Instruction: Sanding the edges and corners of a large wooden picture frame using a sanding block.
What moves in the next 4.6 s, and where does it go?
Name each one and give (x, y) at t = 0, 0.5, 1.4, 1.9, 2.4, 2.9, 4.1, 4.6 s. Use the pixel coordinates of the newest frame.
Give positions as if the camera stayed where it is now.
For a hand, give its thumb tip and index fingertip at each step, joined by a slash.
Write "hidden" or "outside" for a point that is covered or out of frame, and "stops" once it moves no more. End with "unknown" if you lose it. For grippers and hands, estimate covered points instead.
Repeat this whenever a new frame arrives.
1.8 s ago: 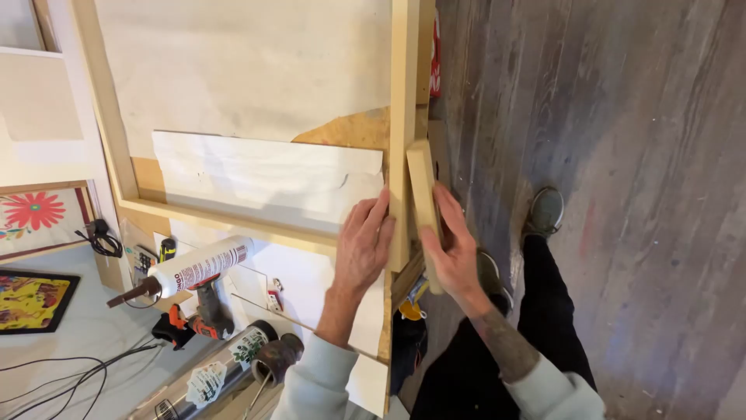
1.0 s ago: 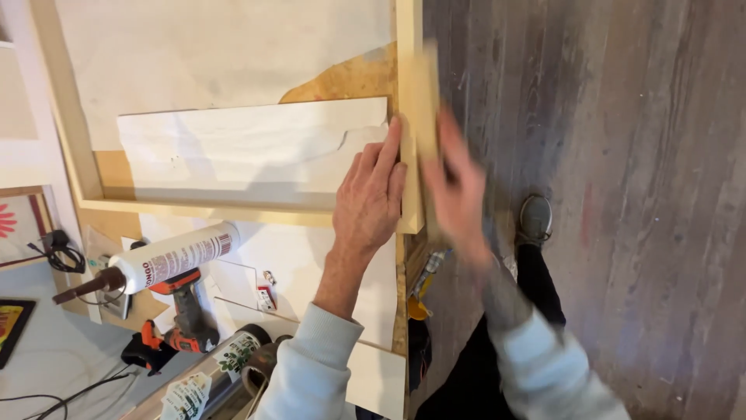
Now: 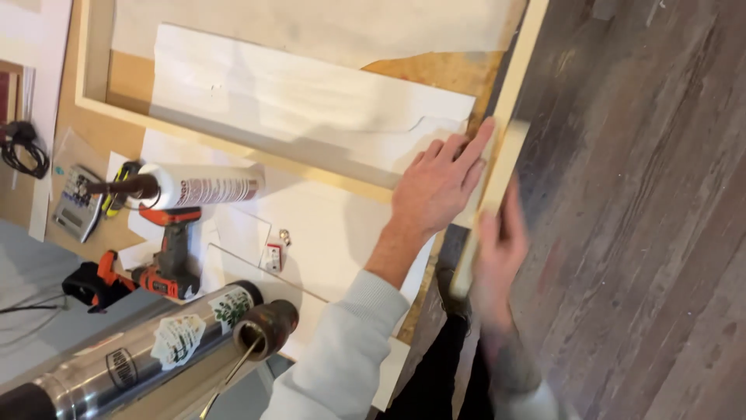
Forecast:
wooden sanding block: (492, 204) (535, 84) (497, 157) (491, 163) (505, 171) (505, 180) (540, 90) (518, 117)
large wooden picture frame: (297, 87) (332, 48) outside outside outside (314, 28) (297, 82) (295, 81)
left hand: (480, 170)/(488, 122) (485, 165)/(496, 117) (471, 171)/(477, 131) (469, 179)/(477, 138) (469, 182)/(477, 141) (485, 166)/(490, 122) (487, 160)/(491, 129) (484, 160)/(489, 128)
right hand: (488, 209)/(510, 174) (530, 97)/(557, 61) (496, 171)/(513, 140) (492, 178)/(504, 149) (504, 171)/(518, 139) (505, 174)/(526, 142) (537, 100)/(567, 57) (513, 138)/(544, 98)

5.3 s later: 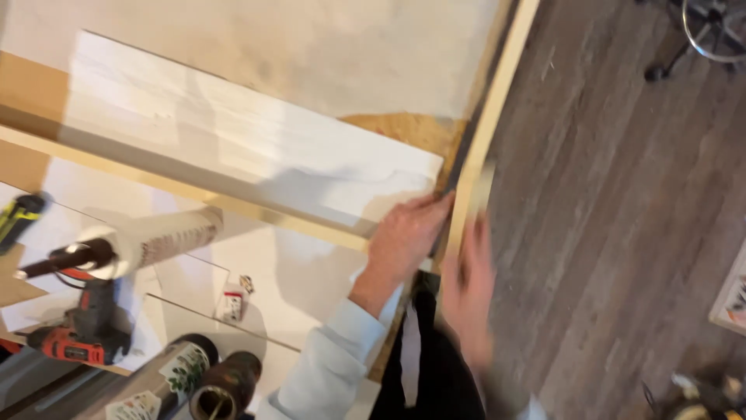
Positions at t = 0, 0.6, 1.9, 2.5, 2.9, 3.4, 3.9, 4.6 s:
wooden sanding block: (469, 228) (511, 106) (473, 227) (501, 123) (483, 156) (494, 159) (507, 115) outside
large wooden picture frame: (256, 111) (263, 125) (273, 136) (277, 144) (268, 138) (280, 121) (304, 68) (313, 69)
left hand: (441, 223)/(453, 194) (443, 218)/(451, 191) (439, 223)/(449, 193) (438, 225)/(450, 194) (436, 219)/(448, 192) (436, 233)/(454, 197) (431, 247)/(455, 191) (434, 248)/(457, 202)
right hand: (454, 250)/(471, 218) (503, 128)/(527, 93) (473, 231)/(492, 194) (497, 127)/(520, 91) (474, 172)/(494, 136) (489, 170)/(511, 134) (492, 137)/(514, 94) outside

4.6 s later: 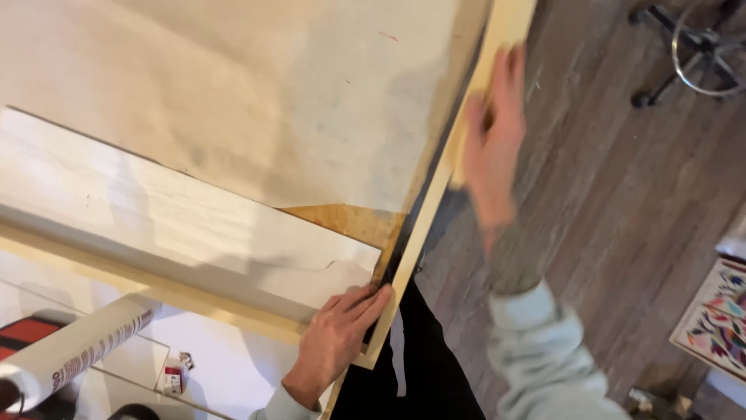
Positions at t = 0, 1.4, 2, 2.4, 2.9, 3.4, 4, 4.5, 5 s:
wooden sanding block: (490, 82) (488, 99) (513, 17) (480, 101) (470, 127) (492, 92) outside outside outside
large wooden picture frame: (245, 157) (251, 128) (253, 117) (249, 104) (248, 93) (254, 92) (268, 60) (288, 42) (280, 54)
left hand: (364, 338)/(387, 299) (428, 190)/(438, 144) (423, 189)/(436, 146) (423, 185)/(435, 142) (422, 190)/(434, 146) (424, 190)/(435, 146) (425, 193)/(440, 150) (424, 202)/(434, 158) (421, 201)/(436, 158)
right hand: (477, 97)/(503, 49) (483, 115)/(512, 78) (493, 35)/outside (465, 129)/(491, 85) (465, 138)/(494, 99) (488, 108)/(513, 71) outside outside outside

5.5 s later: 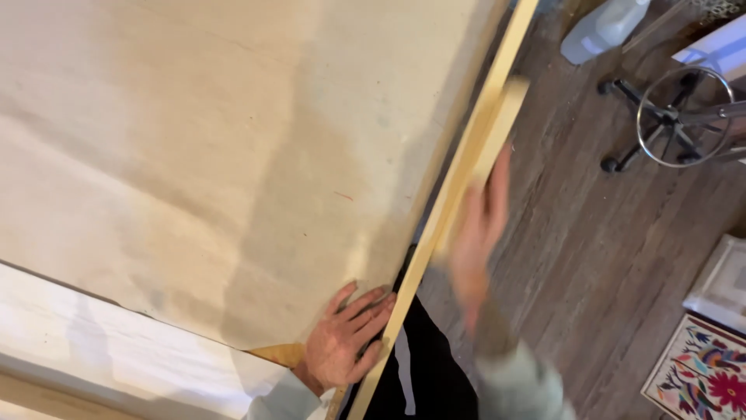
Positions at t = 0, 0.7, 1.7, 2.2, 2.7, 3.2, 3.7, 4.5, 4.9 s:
wooden sanding block: (481, 169) (519, 77) outside (485, 161) (503, 100) (524, 46) outside (521, 62) (477, 161)
large wooden picture frame: (245, 204) (249, 192) (251, 142) (279, 112) (277, 106) (270, 95) (275, 94) (270, 78) (270, 56)
left hand: (378, 343)/(391, 302) (382, 346)/(395, 304) (347, 346)/(364, 317) (443, 175)/(447, 129) (447, 177)/(453, 131) (444, 174)/(454, 129) (445, 177)/(456, 134) stops
right hand: (476, 185)/(503, 150) (509, 101)/(546, 62) outside (489, 171)/(508, 144) (497, 113)/(528, 74) (505, 63)/(539, 14) outside (510, 72)/(551, 28) (465, 170)/(489, 130)

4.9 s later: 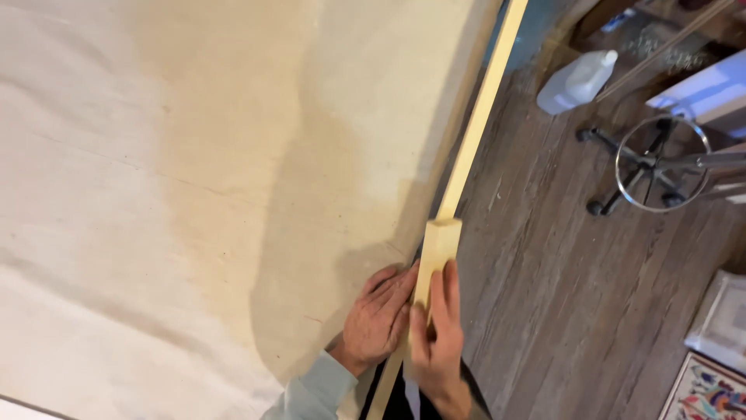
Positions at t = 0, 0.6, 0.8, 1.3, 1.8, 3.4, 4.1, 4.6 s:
wooden sanding block: (434, 292) (482, 168) outside outside outside outside (623, 46) (294, 254)
large wooden picture frame: (239, 210) (267, 127) (279, 124) (275, 129) (265, 145) (264, 140) (218, 164) (228, 255)
left hand: (410, 304)/(415, 266) (398, 309)/(407, 275) (398, 307)/(407, 276) (398, 313)/(401, 294) (389, 333)/(395, 321) (391, 328)/(396, 314) (390, 322)/(391, 287) (213, 418)/(231, 394)
right hand: (423, 299)/(442, 264) (468, 183)/(491, 143) (532, 19)/outside outside outside (517, 19)/outside (599, 68)/(633, 7) (308, 272)/(258, 272)

